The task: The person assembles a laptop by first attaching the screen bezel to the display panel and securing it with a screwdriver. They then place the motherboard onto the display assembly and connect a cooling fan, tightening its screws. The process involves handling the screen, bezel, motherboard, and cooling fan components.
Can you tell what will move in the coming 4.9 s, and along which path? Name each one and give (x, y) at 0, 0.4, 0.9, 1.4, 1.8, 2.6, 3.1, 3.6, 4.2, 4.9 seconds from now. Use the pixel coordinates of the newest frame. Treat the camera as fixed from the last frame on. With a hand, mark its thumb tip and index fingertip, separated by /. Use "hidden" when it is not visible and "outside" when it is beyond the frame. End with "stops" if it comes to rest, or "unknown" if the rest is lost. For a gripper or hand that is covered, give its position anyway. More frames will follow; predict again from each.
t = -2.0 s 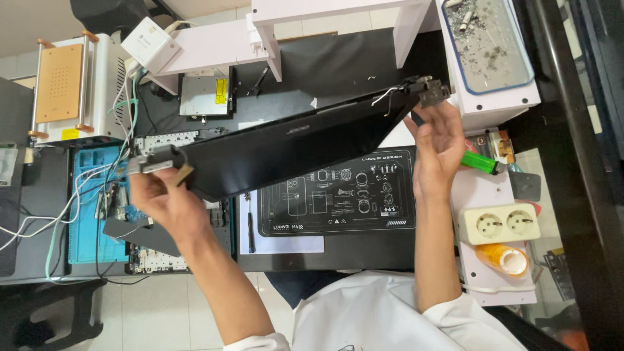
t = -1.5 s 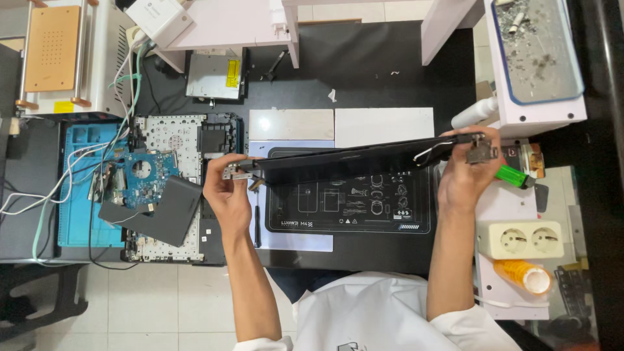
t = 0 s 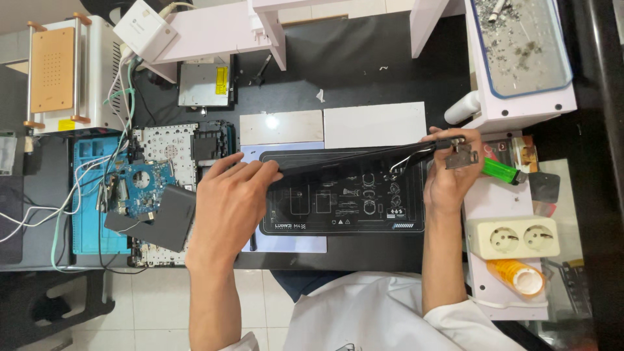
black Acer laptop display assembly: (331, 163) (333, 167) (329, 168) (324, 164) (326, 160) (338, 160) (328, 162) (324, 170) (343, 169) (310, 187)
left hand: (275, 174)/(269, 174) (318, 169)/(302, 176) (372, 157)/(354, 162) (401, 152)/(386, 153) (437, 158)/(431, 129) (448, 152)/(452, 136) (426, 155)/(422, 146) (397, 173)/(407, 166) (234, 196)/(227, 184) (316, 190)/(304, 170)
right hand: (440, 143)/(447, 136) (439, 148)/(444, 138) (438, 150)/(441, 141) (436, 148)/(440, 142) (440, 152)/(440, 138) (437, 155)/(441, 145) (442, 161)/(448, 140) (441, 165)/(450, 151) (448, 158)/(459, 147) (397, 172)/(395, 163)

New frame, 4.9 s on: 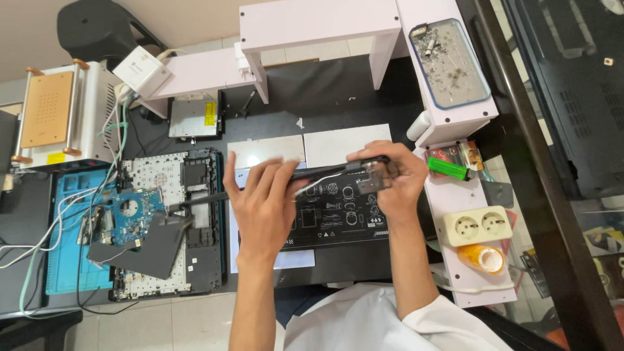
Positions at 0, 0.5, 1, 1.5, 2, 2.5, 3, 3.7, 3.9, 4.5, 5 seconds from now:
black Acer laptop display assembly: (297, 177) (329, 189) (334, 171) (323, 165) (328, 165) (293, 170) (298, 163) (327, 161) (328, 159) (327, 165) (306, 165)
left hand: (302, 179)/(292, 161) (256, 205)/(257, 200) (176, 222)/(163, 189) (255, 168)/(248, 163) (284, 165)/(277, 167) (259, 177)/(256, 165) (276, 163)/(272, 157) (308, 169)/(316, 148) (267, 176)/(284, 145) (261, 179)/(265, 160) (283, 167)/(276, 167)
right hand: (370, 161)/(368, 155) (395, 170)/(413, 147) (424, 150)/(421, 146) (414, 141)/(412, 133) (408, 138)/(409, 130) (315, 164)/(316, 150) (306, 161)/(306, 156) (336, 155)/(338, 149) (371, 144)/(375, 134) (405, 130)/(404, 123) (366, 129)/(362, 120)

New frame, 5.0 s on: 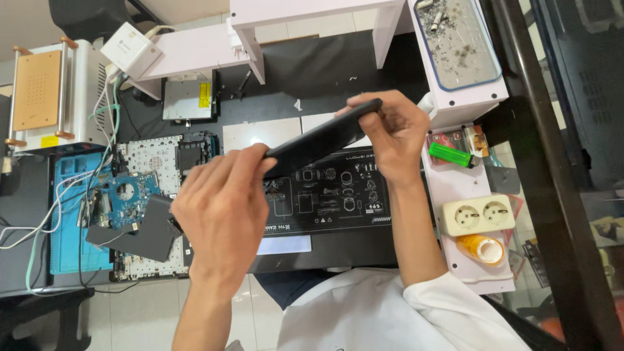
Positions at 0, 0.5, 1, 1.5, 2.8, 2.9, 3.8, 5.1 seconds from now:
black Acer laptop display assembly: (297, 153) (206, 194) (238, 227) (319, 143) (321, 130) stops
blue laptop motherboard: (130, 200) (130, 200) (130, 200) (130, 200) (130, 200) (130, 200) (130, 200) (198, 162)
left hand: (268, 157)/(260, 156) (110, 241)/(129, 252) (155, 266)/(158, 263) (254, 152)/(243, 138) (218, 219)/(202, 209) (208, 225)/(192, 216) (153, 228)/(147, 221) (129, 224)/(121, 224)
right hand: (359, 114)/(356, 105) (309, 178)/(304, 156) (312, 191)/(311, 188) (377, 140)/(397, 115) (292, 188)/(289, 168) (291, 185)/(290, 169) (200, 188)/(193, 177) (228, 150)/(233, 139)

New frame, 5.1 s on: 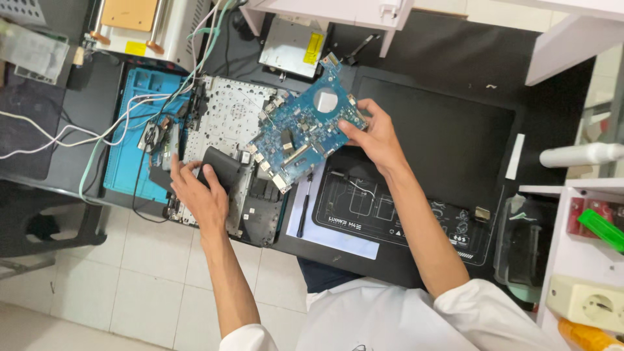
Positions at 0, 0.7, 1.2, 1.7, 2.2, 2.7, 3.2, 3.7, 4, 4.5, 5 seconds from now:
blue laptop motherboard: (305, 127) (354, 162) (383, 167) (406, 181) (442, 205) (436, 147) (443, 150) (440, 150) (408, 145) (370, 143) (379, 144)
black L-shaped plastic cover: (216, 174) (197, 179) stops
small black ribbon cable: (287, 139) (271, 145) (246, 152) (222, 159) stops
left hand: (206, 165)/(197, 161) (255, 132)/(262, 135) (249, 170)/(246, 158) (338, 183)/(338, 175) (366, 182)/(370, 171) (377, 141)/(373, 130) (378, 138)/(373, 132) (383, 142)/(375, 133) (348, 144)/(341, 131) (316, 140)/(316, 130) (324, 136)/(322, 126)
right hand: (340, 123)/(347, 111) (390, 160)/(395, 148) (422, 170)/(421, 159) (435, 191)/(439, 179) (475, 210)/(484, 200) (457, 190)/(463, 170) (460, 194)/(476, 170) (460, 194)/(473, 176) (483, 187)/(485, 177) (489, 181)/(528, 161) (504, 169)/(514, 154)

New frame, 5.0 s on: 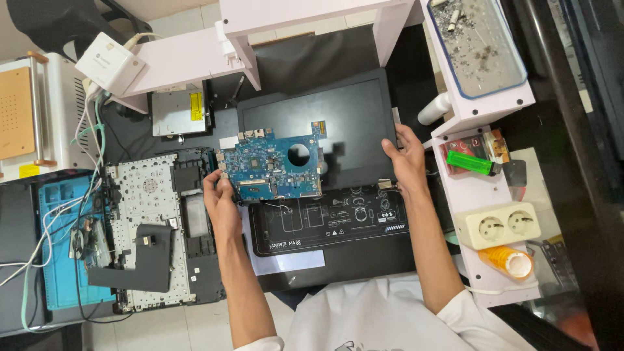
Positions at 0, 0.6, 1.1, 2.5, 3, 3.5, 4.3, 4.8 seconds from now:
black Acer laptop display assembly: (327, 132) (334, 124) (323, 123) (255, 192) (187, 225) (153, 232) (148, 223) (149, 232)
blue laptop motherboard: (273, 167) (277, 159) (300, 232) (318, 214) stops
black L-shaped plastic cover: (146, 263) (146, 263) (146, 263) (146, 263) (146, 263) (146, 263) (146, 263) (123, 254)
left hand: (226, 179)/(223, 171) (231, 174)/(228, 166) (243, 228)/(244, 219) (209, 267)/(212, 256) (190, 309)/(190, 299) (186, 300)/(192, 302) (156, 303)/(173, 306) (113, 254)/(91, 259)
right hand: (384, 143)/(387, 126) (396, 134)/(400, 116) (399, 133)/(401, 114) (332, 155)/(322, 143) (265, 152)/(246, 149) (188, 155)/(171, 142) (174, 142)/(169, 135) (110, 225)/(101, 219)

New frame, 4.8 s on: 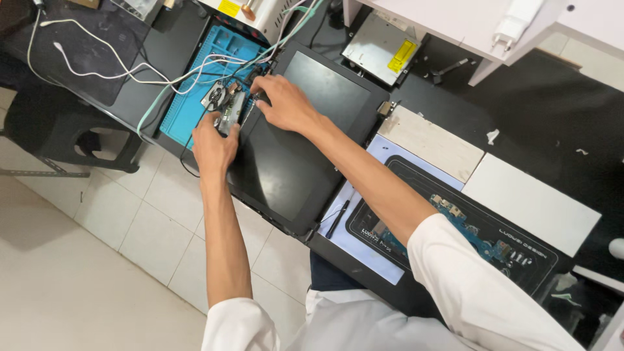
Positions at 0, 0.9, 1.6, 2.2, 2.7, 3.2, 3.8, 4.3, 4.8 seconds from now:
laptop cooling fan: (217, 98) (217, 98) (217, 98) (221, 93) (199, 97) (284, 122) (304, 122) (387, 160) (507, 221)
copper and metal heatsink: (233, 108) (233, 108) (233, 108) (233, 108) (233, 108) (236, 101) (190, 69) (377, 137) (452, 157)
left hand: (236, 126)/(218, 115) (213, 116)/(212, 121) (222, 129)/(223, 130) (216, 104)/(209, 93) (186, 91)/(184, 89) (231, 96)/(232, 91) (195, 82)/(187, 70) (358, 150)/(367, 130) (441, 161)/(454, 151)
right hand: (258, 103)/(256, 92) (265, 105)/(259, 92) (269, 128)/(262, 104) (274, 126)/(266, 101) (274, 126)/(265, 101) (284, 112)/(285, 102) (305, 113)/(304, 102) (398, 167)/(403, 141) (519, 231)/(530, 217)

